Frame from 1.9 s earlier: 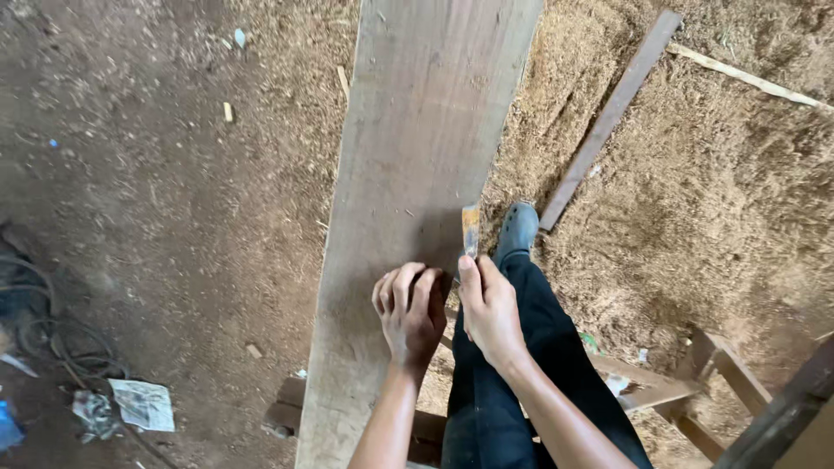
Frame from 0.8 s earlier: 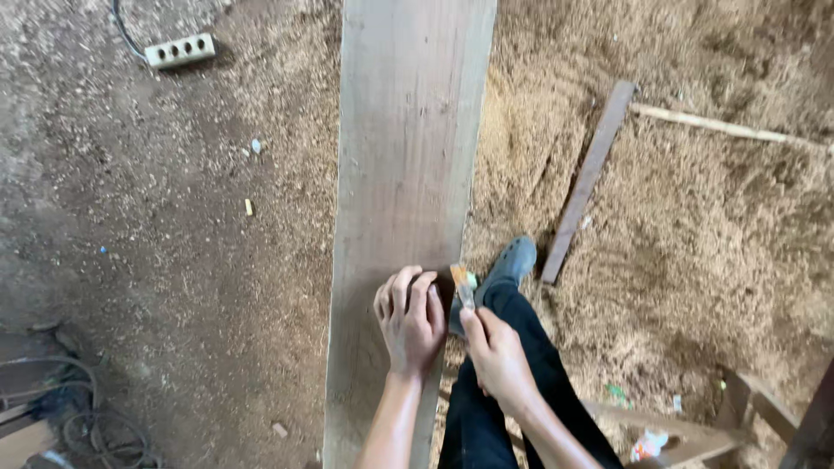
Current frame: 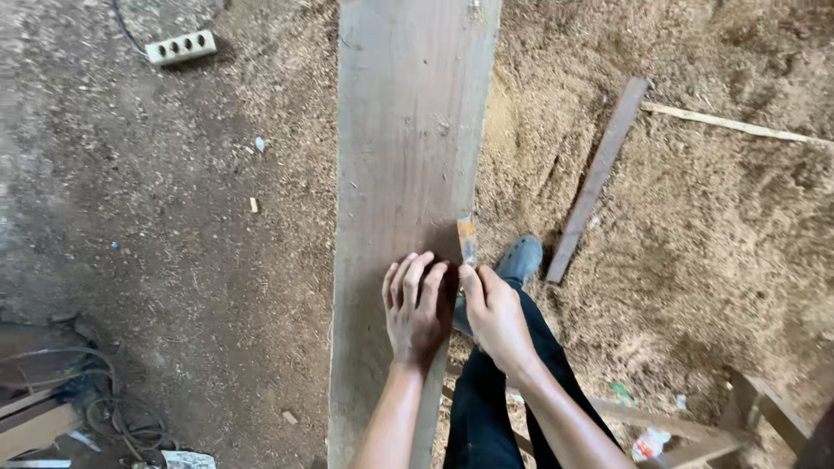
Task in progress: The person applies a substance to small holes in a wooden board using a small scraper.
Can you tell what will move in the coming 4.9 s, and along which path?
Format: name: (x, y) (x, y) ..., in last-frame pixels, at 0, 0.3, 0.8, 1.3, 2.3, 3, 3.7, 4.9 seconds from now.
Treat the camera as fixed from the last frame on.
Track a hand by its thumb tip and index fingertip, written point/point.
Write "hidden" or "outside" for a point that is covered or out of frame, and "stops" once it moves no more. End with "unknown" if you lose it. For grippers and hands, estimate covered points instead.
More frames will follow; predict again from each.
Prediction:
small rusty metal scraper: (469, 254) (467, 270) (464, 340) (462, 327) (458, 362) (456, 397) (455, 452) (467, 287)
left hand: (445, 280)/(441, 263) (428, 303)/(427, 291) (424, 337)/(426, 318) (427, 335)/(427, 318) (427, 389)/(428, 374) (402, 424)/(403, 410) (398, 416)/(398, 405) (436, 290)/(435, 276)
right hand: (468, 291)/(468, 309) (468, 299)/(469, 320) (463, 345)/(461, 370) (457, 346)/(460, 372) (456, 386)/(458, 404) (449, 426)/(450, 451) (451, 458)/outside (467, 301)/(466, 331)

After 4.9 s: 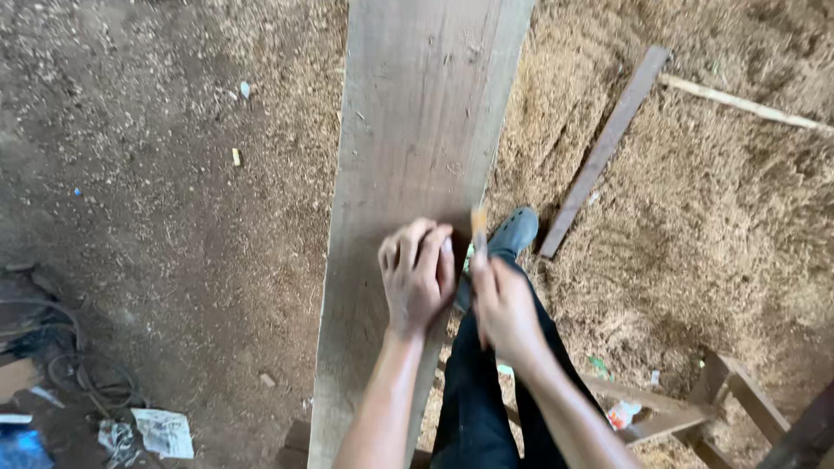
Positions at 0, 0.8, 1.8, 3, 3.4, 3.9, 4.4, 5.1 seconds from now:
small rusty metal scraper: (480, 245) (491, 228) (500, 188) (501, 173) (497, 151) (502, 178) (507, 188) (516, 153)
left hand: (445, 246)/(445, 230) (455, 205)/(451, 188) (455, 203)/(451, 186) (471, 153)/(471, 134) (467, 151)/(470, 132) (470, 148)/(475, 127) stops
right hand: (479, 260)/(475, 293) (489, 243)/(501, 198) (501, 210)/(503, 176) (501, 191)/(506, 182) (502, 191)/(507, 180) (496, 193)/(501, 184) (493, 194)/(483, 211) (515, 166)/(519, 181)

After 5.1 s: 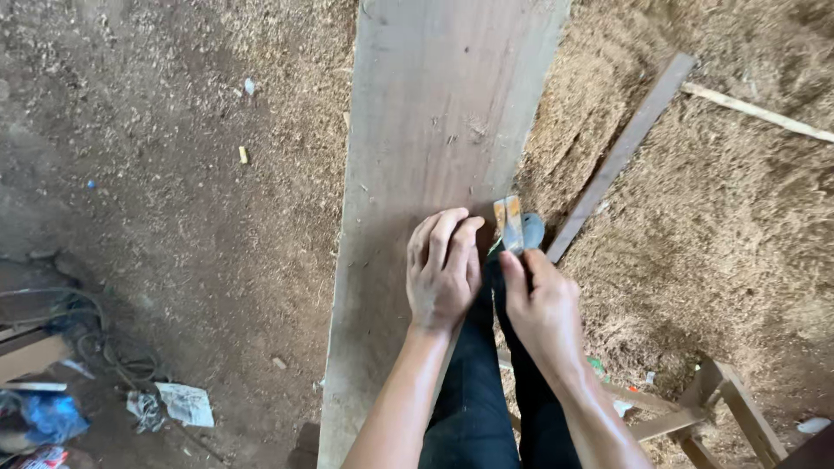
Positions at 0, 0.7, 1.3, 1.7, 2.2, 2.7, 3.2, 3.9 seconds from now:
small rusty metal scraper: (513, 238) (504, 235) (509, 229) (564, 248) (517, 246) (513, 224) (520, 221) (597, 198)
left hand: (471, 235)/(477, 217) (468, 238)/(475, 219) (469, 240)/(477, 221) (469, 244)/(477, 224) (471, 232)/(479, 216) (481, 195)/(486, 176) (482, 189)/(484, 176) (526, 166)/(529, 143)
right hand: (511, 256)/(515, 263) (512, 246)/(513, 267) (512, 236)/(513, 250) (563, 215)/(541, 248) (512, 247)/(513, 272) (513, 244)/(513, 268) (537, 232)/(523, 264) (602, 212)/(577, 236)

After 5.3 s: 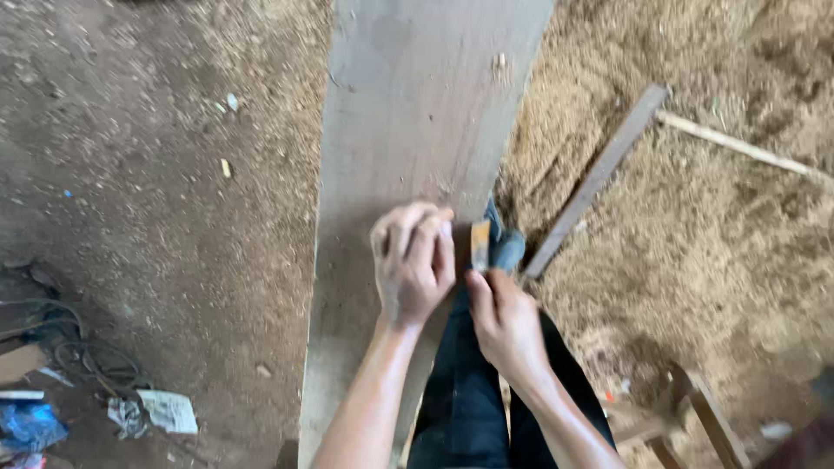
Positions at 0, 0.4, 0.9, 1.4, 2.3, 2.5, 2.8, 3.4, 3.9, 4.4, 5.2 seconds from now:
small rusty metal scraper: (480, 261) (494, 234) (478, 275) (495, 225) (496, 206) (495, 210) (494, 250) (540, 207) (560, 305) (589, 249) (520, 185)
left hand: (445, 223)/(448, 210) (443, 215)/(446, 202) (441, 212)/(444, 202) (441, 219)/(443, 207) (447, 212)/(449, 200) (448, 209)/(450, 199) (462, 216)/(459, 182) (496, 169)/(512, 151) (610, 170)/(655, 120) (602, 163)/(629, 94) (484, 151)/(485, 131)
right hand: (479, 272)/(481, 292) (489, 271)/(484, 299) (469, 290)/(469, 316) (490, 253)/(482, 284) (496, 230)/(489, 258) (500, 234)/(489, 262) (515, 255)/(508, 282) (543, 227)/(530, 254) (548, 215)/(531, 237) (584, 200)/(568, 230) (510, 184)/(504, 212)

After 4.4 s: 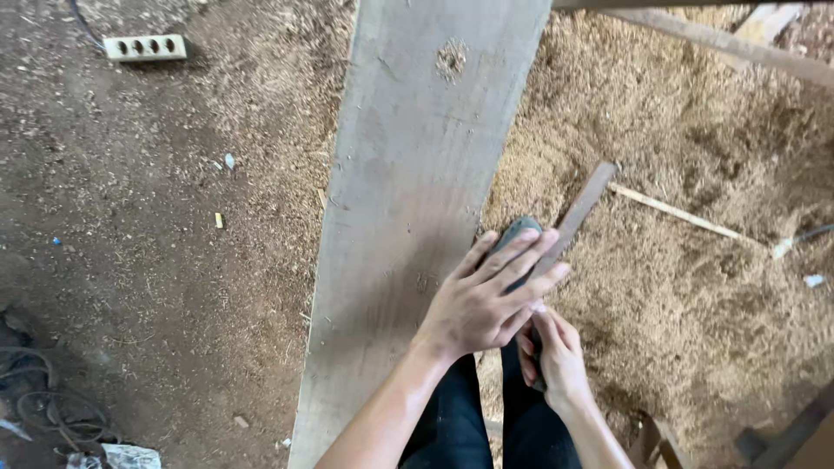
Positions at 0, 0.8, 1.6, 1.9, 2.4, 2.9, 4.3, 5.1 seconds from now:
small rusty metal scraper: (536, 341) (478, 292) (494, 217) (492, 199) (488, 232) (511, 160) (513, 185) (483, 264)
left hand: (534, 289)/(549, 243) (449, 271)/(449, 257) (448, 265)/(447, 251) (445, 267)/(444, 252) (446, 254)/(445, 239) (474, 182)/(476, 166) (476, 161)/(480, 147) (451, 217)/(455, 204)
right hand: (531, 301)/(519, 323) (470, 292)/(466, 313) (483, 254)/(475, 278) (488, 234)/(480, 263) (490, 220)/(481, 248) (506, 193)/(504, 226) (522, 203)/(514, 222) (493, 283)/(484, 296)

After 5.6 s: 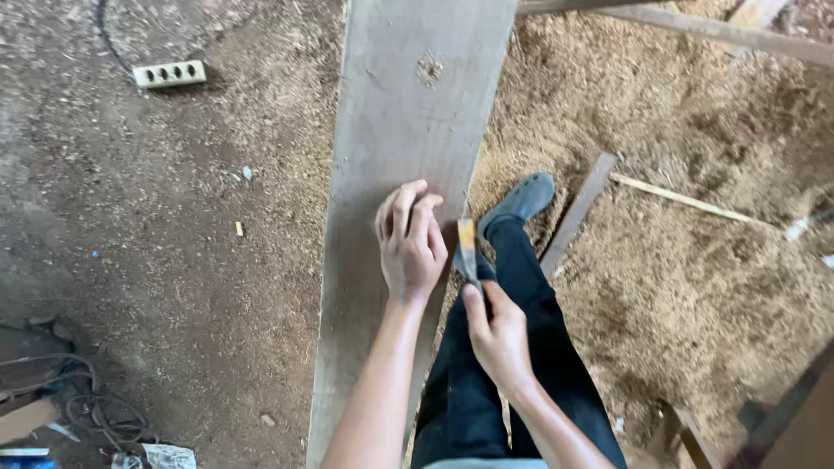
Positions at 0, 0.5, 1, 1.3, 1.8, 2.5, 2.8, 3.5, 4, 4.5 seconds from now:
small rusty metal scraper: (470, 268) (464, 274) (463, 269) (475, 271) (463, 261) (464, 247) (465, 266) (466, 251) (464, 270) (468, 260)
right hand: (457, 295)/(455, 301) (464, 300)/(466, 309) (461, 286)/(464, 301) (469, 278)/(467, 285) (468, 280)/(469, 294) (465, 284)/(466, 285) (466, 283)/(465, 289) (467, 269)/(464, 273) (463, 277)/(462, 276) (465, 261)/(465, 267)

